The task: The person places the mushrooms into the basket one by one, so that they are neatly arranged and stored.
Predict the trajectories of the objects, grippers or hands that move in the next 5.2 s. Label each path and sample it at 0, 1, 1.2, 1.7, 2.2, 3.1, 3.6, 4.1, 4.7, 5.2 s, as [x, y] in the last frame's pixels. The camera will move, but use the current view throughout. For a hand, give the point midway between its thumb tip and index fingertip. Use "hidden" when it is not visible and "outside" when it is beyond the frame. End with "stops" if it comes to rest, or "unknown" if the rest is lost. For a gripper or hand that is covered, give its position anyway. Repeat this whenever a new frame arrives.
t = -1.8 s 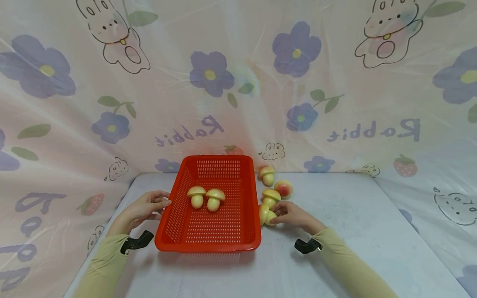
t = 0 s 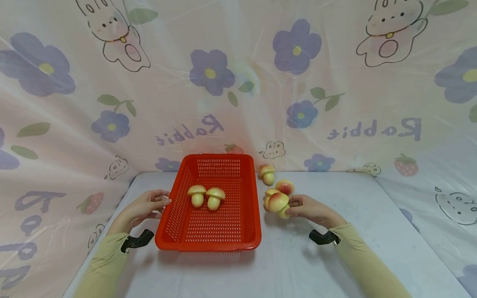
yellow toy mushroom with reddish cap: [279, 204] [261, 183] [253, 181] [244, 182] [238, 179] [230, 185] [230, 186] [228, 190] [229, 192] [231, 195]
right hand: [287, 210] [267, 188] [259, 186] [248, 181] [241, 180] [232, 183] [232, 185] stops

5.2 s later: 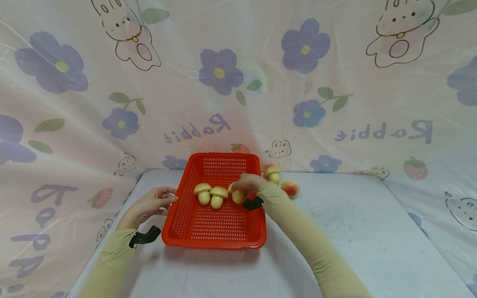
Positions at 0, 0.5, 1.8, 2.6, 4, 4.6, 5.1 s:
right hand: [237, 186] [233, 181] [256, 173] [288, 179] [292, 200] [289, 199] [284, 198]

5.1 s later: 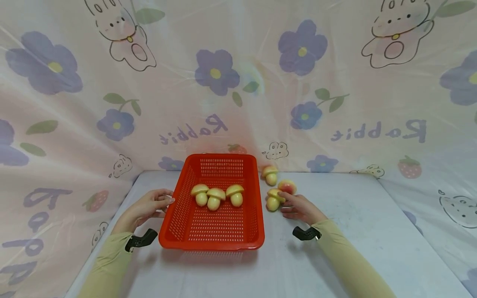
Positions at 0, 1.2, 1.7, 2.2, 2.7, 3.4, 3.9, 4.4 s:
yellow toy mushroom with reddish cap: [275, 199] [271, 202] [271, 202] [270, 201] [270, 204] [272, 206] [275, 204] [284, 196]
right hand: [282, 198] [280, 201] [278, 198] [277, 198] [275, 200] [276, 202] [281, 201] [291, 193]

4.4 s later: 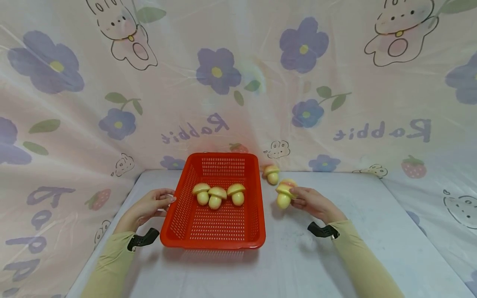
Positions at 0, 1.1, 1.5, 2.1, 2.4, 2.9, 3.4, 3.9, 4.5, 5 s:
yellow toy mushroom with reddish cap: [285, 195] [251, 177] [228, 180] [207, 190] [203, 196] [199, 205] [201, 211] [201, 216] stops
right hand: [293, 192] [257, 170] [234, 176] [213, 186] [207, 191] [202, 202] [207, 205] [205, 210] [201, 217] [203, 216]

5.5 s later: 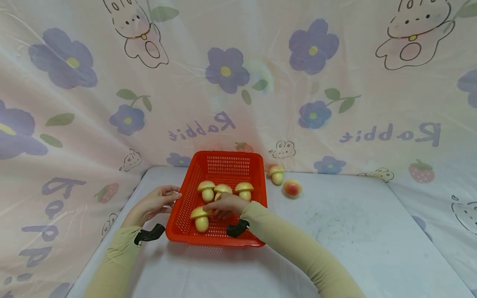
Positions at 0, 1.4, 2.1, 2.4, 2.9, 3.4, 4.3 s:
right hand: [209, 213] [248, 165] [292, 167] [299, 168] [301, 173] [299, 175] [300, 182]

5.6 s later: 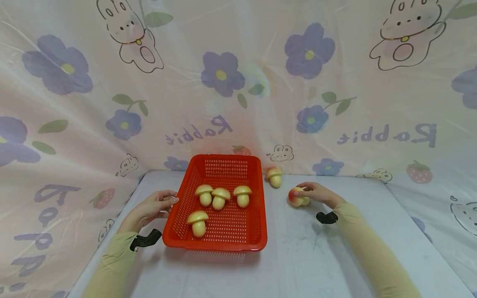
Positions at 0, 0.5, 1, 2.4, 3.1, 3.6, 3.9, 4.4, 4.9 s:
yellow toy mushroom with reddish cap: [299, 197] [299, 199] [298, 200] [295, 200] [289, 188] [275, 185] [266, 186] [248, 190] [230, 193]
right hand: [299, 191] [300, 192] [297, 194] [298, 193] [292, 180] [279, 177] [269, 176] [252, 181] [232, 187]

